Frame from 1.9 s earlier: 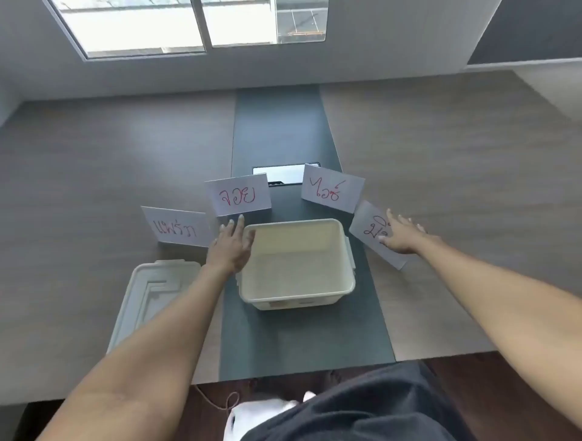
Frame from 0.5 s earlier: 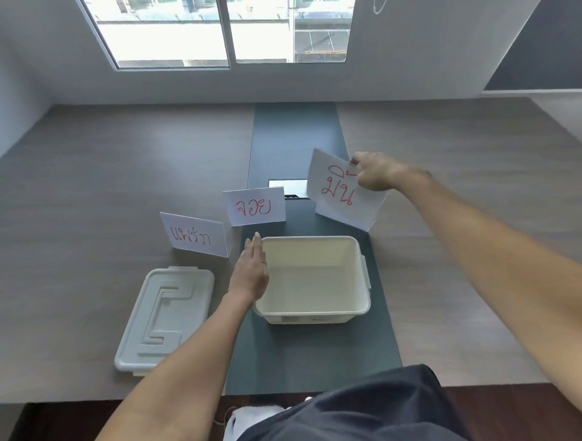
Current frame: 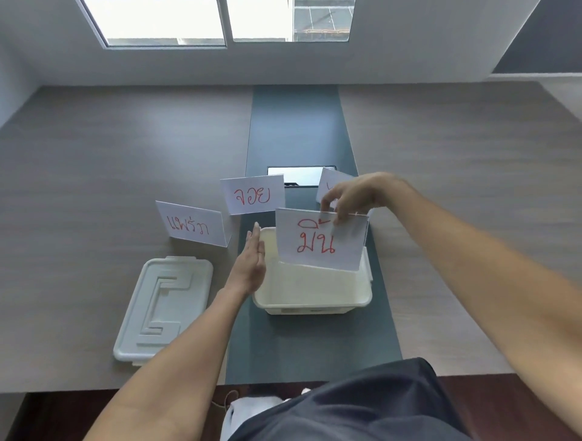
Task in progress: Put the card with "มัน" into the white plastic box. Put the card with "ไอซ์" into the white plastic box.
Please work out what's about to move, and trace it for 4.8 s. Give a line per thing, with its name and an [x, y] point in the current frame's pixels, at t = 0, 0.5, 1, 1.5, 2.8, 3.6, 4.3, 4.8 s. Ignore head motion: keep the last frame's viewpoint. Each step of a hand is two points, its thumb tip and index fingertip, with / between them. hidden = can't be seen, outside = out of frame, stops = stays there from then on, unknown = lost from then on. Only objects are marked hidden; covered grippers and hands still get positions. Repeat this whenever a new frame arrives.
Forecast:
white card with red text "มัน": [320, 239] [307, 296] [309, 302] [309, 302] [309, 302] hidden hidden hidden
white card with red text "ไอซ์": [335, 182] [335, 182] [335, 182] [353, 187] [327, 178] [310, 279] [312, 295] [312, 295]
right hand: [340, 220]/[326, 219] [331, 294]/[318, 291] [313, 220]/[306, 223] [365, 186]/[359, 172] [351, 176]/[340, 175] [329, 270]/[319, 271] [313, 244]/[311, 251] [296, 188]/[288, 191]

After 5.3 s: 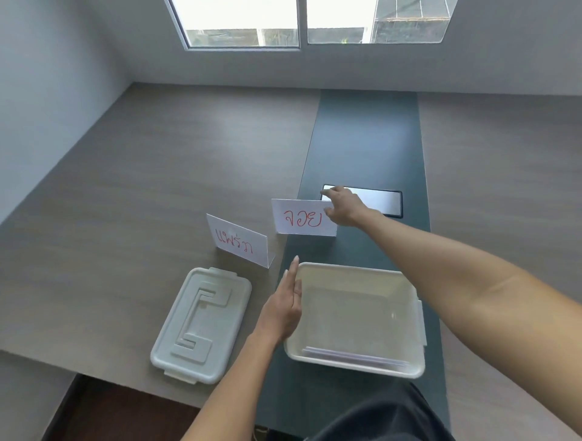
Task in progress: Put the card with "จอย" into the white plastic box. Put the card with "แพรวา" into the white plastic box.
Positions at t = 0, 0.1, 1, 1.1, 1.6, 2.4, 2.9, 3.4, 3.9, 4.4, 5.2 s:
white card with red text "จอย": [304, 217] [305, 217] [351, 211] [360, 218] [363, 292] [352, 358] stops
white card with red text "แพรวา": [238, 241] [238, 241] [238, 241] [238, 241] [238, 241] [238, 241] [238, 241] [238, 241] [238, 241] [239, 237] [330, 218]
left hand: [301, 278]/[299, 255] [301, 278]/[298, 254] [300, 280]/[298, 255] [301, 280]/[299, 256] [300, 280]/[297, 256] [299, 281]/[295, 256] [299, 281]/[295, 256] [298, 281]/[293, 257] [293, 287]/[287, 262] stops
right hand: [329, 208]/[324, 191] [330, 211]/[322, 202] [383, 211]/[369, 209] [394, 217]/[379, 213] [402, 277]/[387, 275] [379, 350]/[374, 342] [366, 275]/[365, 283] [331, 228]/[328, 232] [274, 224]/[285, 234] [258, 232]/[264, 238] [352, 215]/[347, 223]

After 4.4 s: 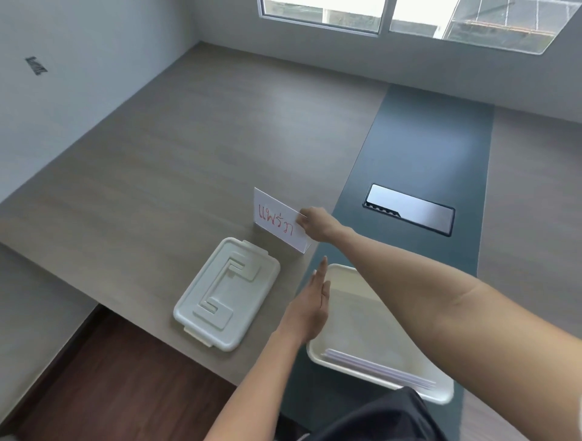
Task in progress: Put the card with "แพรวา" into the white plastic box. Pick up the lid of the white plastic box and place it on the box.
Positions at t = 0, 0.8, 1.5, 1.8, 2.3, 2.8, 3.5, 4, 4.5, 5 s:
white card with red text "แพรวา": [279, 220] [379, 222] [426, 243] [406, 278] [380, 336] [373, 356] stops
left hand: [327, 282]/[324, 257] [329, 280]/[326, 258] [336, 271]/[335, 248] [337, 270]/[336, 249] [336, 270]/[336, 248] [334, 270]/[333, 249] [327, 263]/[319, 241] [238, 277]/[223, 252] [184, 314]/[164, 299] [195, 315]/[176, 313]
right hand: [300, 218]/[303, 226] [403, 223]/[396, 229] [476, 236]/[459, 234] [454, 268]/[439, 264] [420, 330]/[404, 323] [405, 358]/[393, 353] [410, 252]/[407, 244] [324, 240]/[328, 212] [250, 258]/[251, 233] [248, 269]/[254, 243]

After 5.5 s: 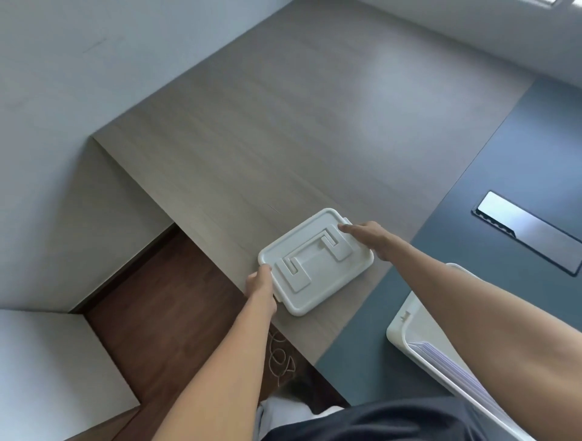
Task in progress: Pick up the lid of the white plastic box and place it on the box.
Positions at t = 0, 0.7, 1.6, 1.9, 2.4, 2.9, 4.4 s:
white plastic lid with handle: [316, 261] [407, 224] [502, 339] [488, 347] [489, 345] [494, 343] [536, 307]
white plastic box: [455, 353] [455, 353] [455, 353] [455, 353] [455, 353] [449, 372] [486, 338]
left hand: [271, 271]/[276, 272] [339, 222]/[334, 206] [426, 283]/[424, 275] [418, 290]/[418, 280] [429, 284]/[424, 279] [435, 276]/[440, 293] [482, 242]/[472, 262]
right hand: [336, 224]/[352, 234] [484, 229]/[484, 222] outside outside/[578, 403] outside/[560, 391] outside/[557, 388] outside

